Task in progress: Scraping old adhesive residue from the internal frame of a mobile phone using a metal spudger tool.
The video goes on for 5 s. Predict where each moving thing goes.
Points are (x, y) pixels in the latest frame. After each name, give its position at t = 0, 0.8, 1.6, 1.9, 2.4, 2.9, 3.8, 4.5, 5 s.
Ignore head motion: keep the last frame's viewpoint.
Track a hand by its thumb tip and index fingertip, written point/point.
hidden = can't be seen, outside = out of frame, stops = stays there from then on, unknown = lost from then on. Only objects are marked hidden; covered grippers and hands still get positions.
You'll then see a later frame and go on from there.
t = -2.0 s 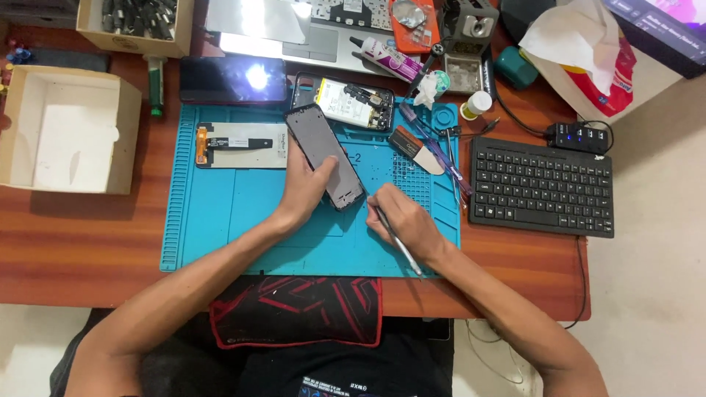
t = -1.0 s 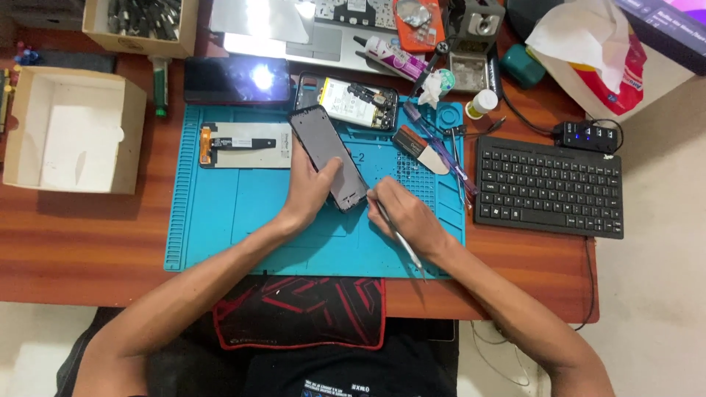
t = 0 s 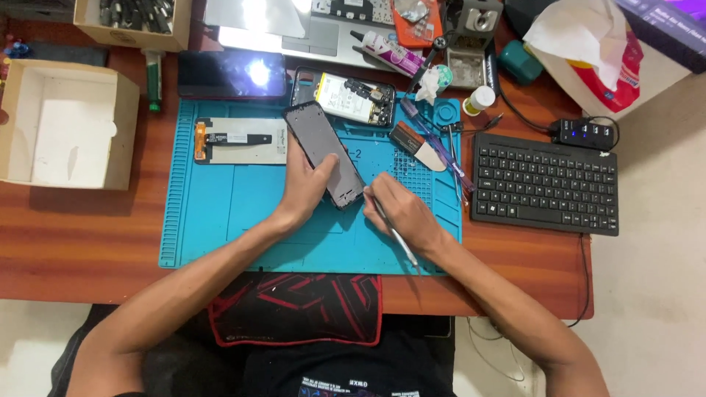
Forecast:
metal spudger tool: (392, 227) (410, 214) (411, 228) (408, 228) (401, 233) (399, 230) (400, 240) (395, 240) (390, 236)
right hand: (365, 196)/(372, 200) (381, 192)/(380, 187) (380, 204)/(383, 203) (377, 205)/(380, 205) (375, 208)/(377, 212) (373, 204)/(380, 213) (371, 211)/(373, 208) stops

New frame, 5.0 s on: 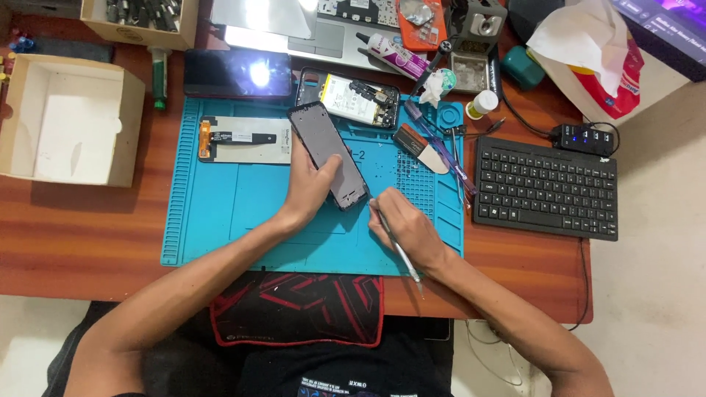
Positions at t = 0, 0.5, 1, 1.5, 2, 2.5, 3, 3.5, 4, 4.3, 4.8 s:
metal spudger tool: (394, 237) (396, 241) (395, 239) (393, 236) (408, 224) (408, 230) (405, 228) (409, 231) (405, 224) (405, 216) (400, 216)
right hand: (372, 208)/(374, 212) (376, 209)/(376, 215) (373, 207)/(374, 212) (371, 205)/(373, 208) (387, 200)/(383, 198) (380, 205)/(381, 201) (376, 204)/(379, 203) (378, 205)/(382, 203) (376, 200)/(379, 201) (378, 193)/(379, 195) (376, 195)/(375, 191)

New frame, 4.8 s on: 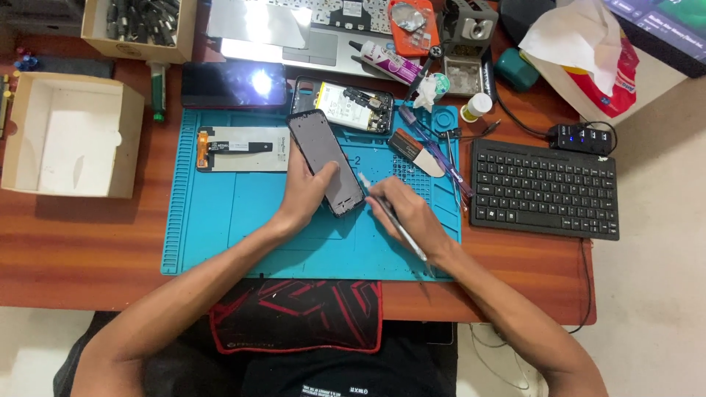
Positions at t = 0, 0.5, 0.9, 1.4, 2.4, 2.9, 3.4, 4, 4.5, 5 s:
gray phone internal frame: (325, 162) (326, 163) (326, 164) (329, 165) (291, 150) (296, 150) (297, 149) (313, 158) (321, 159) (321, 160)
metal spudger tool: (395, 221) (406, 221) (406, 223) (412, 229) (328, 82) (332, 81) (325, 80) (388, 153) (403, 227) (389, 228)
left hand: (337, 169)/(328, 142) (339, 167)/(328, 137) (338, 164)/(326, 138) (342, 161)/(335, 146) (297, 146)/(276, 127) (303, 145)/(284, 125) (303, 145)/(286, 127) (326, 157)/(314, 136) (336, 158)/(300, 120) (338, 155)/(284, 121)
right hand: (370, 200)/(369, 196) (379, 191)/(369, 188) (377, 197)/(381, 201) (375, 199)/(368, 190) (307, 64)/(325, 55) (307, 64)/(328, 60) (300, 61)/(319, 57) (359, 123)/(352, 128) (371, 211)/(372, 204) (366, 209)/(370, 207)

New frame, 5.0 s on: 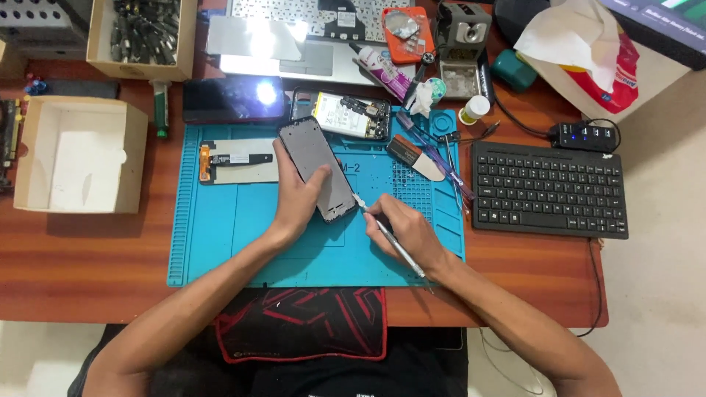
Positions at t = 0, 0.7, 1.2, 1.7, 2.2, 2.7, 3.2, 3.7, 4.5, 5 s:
gray phone internal frame: (318, 170) (316, 170) (315, 171) (315, 170) (323, 177) (327, 177) stops
left hand: (334, 165)/(280, 132) (336, 174)/(299, 132) (329, 172)/(277, 136) (329, 173)/(278, 139) (336, 179)/(280, 147) (337, 179)/(283, 146) (338, 182)/(287, 146) (343, 181)/(291, 143) stops

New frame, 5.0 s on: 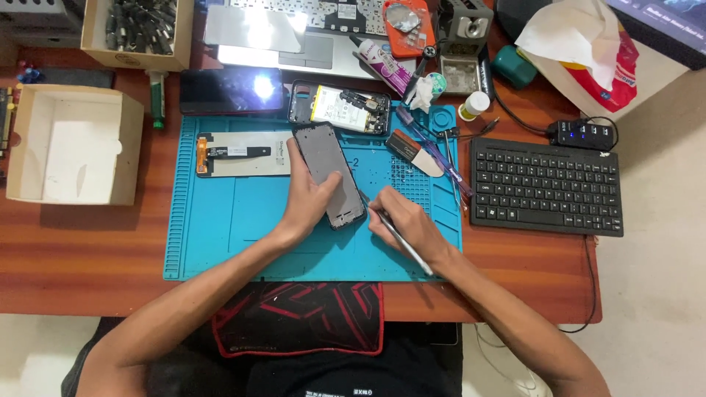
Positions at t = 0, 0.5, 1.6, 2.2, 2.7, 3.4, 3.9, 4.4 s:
metal spudger tool: (396, 234) (395, 238) (392, 235) (393, 232) (394, 238) (391, 251) (387, 246) (385, 245)
right hand: (368, 210)/(372, 211) (367, 214)/(374, 216) (366, 208)/(371, 209) (366, 206)/(372, 207) (367, 213)/(371, 213) (361, 222)/(367, 217) stops

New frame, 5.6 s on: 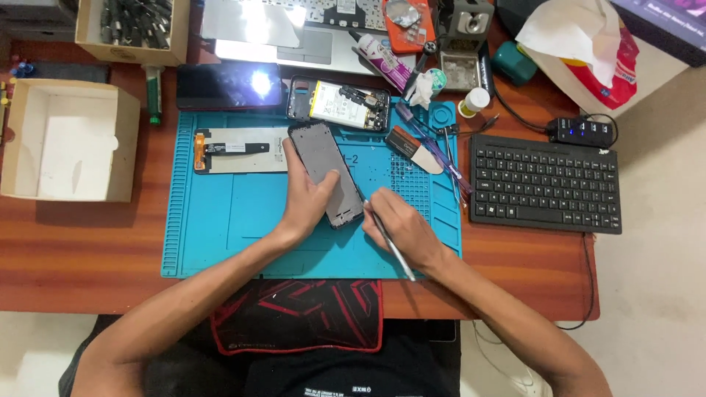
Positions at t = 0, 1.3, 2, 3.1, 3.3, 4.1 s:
metal spudger tool: (388, 239) (403, 242) (391, 232) (385, 242) (383, 236) (397, 228)
right hand: (362, 209)/(370, 215) (376, 211)/(375, 210) (373, 211)/(374, 213) (362, 214)/(371, 224) (357, 205)/(367, 215) (371, 208)/(372, 205)

